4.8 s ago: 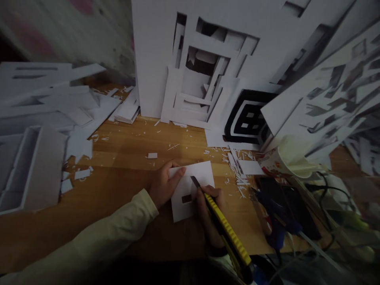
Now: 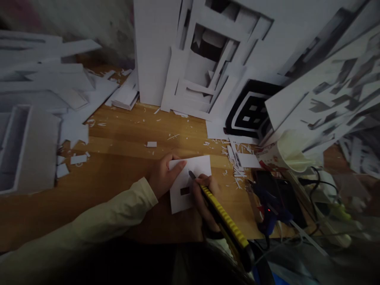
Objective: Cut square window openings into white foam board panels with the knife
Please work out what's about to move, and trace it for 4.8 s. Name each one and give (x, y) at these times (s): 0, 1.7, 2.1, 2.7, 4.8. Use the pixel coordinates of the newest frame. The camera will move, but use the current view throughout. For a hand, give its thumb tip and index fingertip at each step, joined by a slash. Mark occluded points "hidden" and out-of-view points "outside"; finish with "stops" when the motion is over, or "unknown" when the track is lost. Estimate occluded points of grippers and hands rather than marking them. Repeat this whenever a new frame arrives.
yellow and black utility knife: (221, 216) hidden (230, 202) (222, 189) (216, 188)
small white foam panel with window openings: (189, 184) (193, 184) (195, 178) (196, 183) (193, 182)
left hand: (187, 161)/(180, 165) (189, 162)/(183, 165) (189, 158)/(181, 163) (193, 176)/(183, 165) unknown

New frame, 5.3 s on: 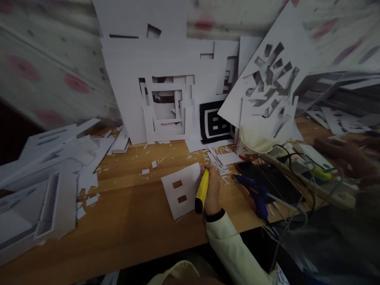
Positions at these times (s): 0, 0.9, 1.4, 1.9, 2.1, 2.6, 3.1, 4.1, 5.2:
small white foam panel with window openings: (185, 191) (188, 193) (189, 192) (187, 192) (186, 192) (186, 192) (187, 192) (186, 192) (175, 179)

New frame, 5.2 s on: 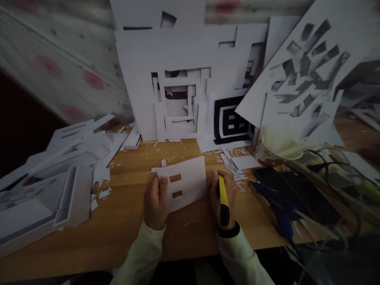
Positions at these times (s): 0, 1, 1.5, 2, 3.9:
yellow and black utility knife: (223, 198) (217, 211) (214, 218) (216, 209) (225, 206)
small white foam panel with window openings: (183, 183) (181, 203) (180, 200) (183, 195) hidden
left hand: (166, 176)/(166, 185) (188, 173)/(183, 181) (187, 172)/(182, 181) (185, 168)/(179, 177) unknown

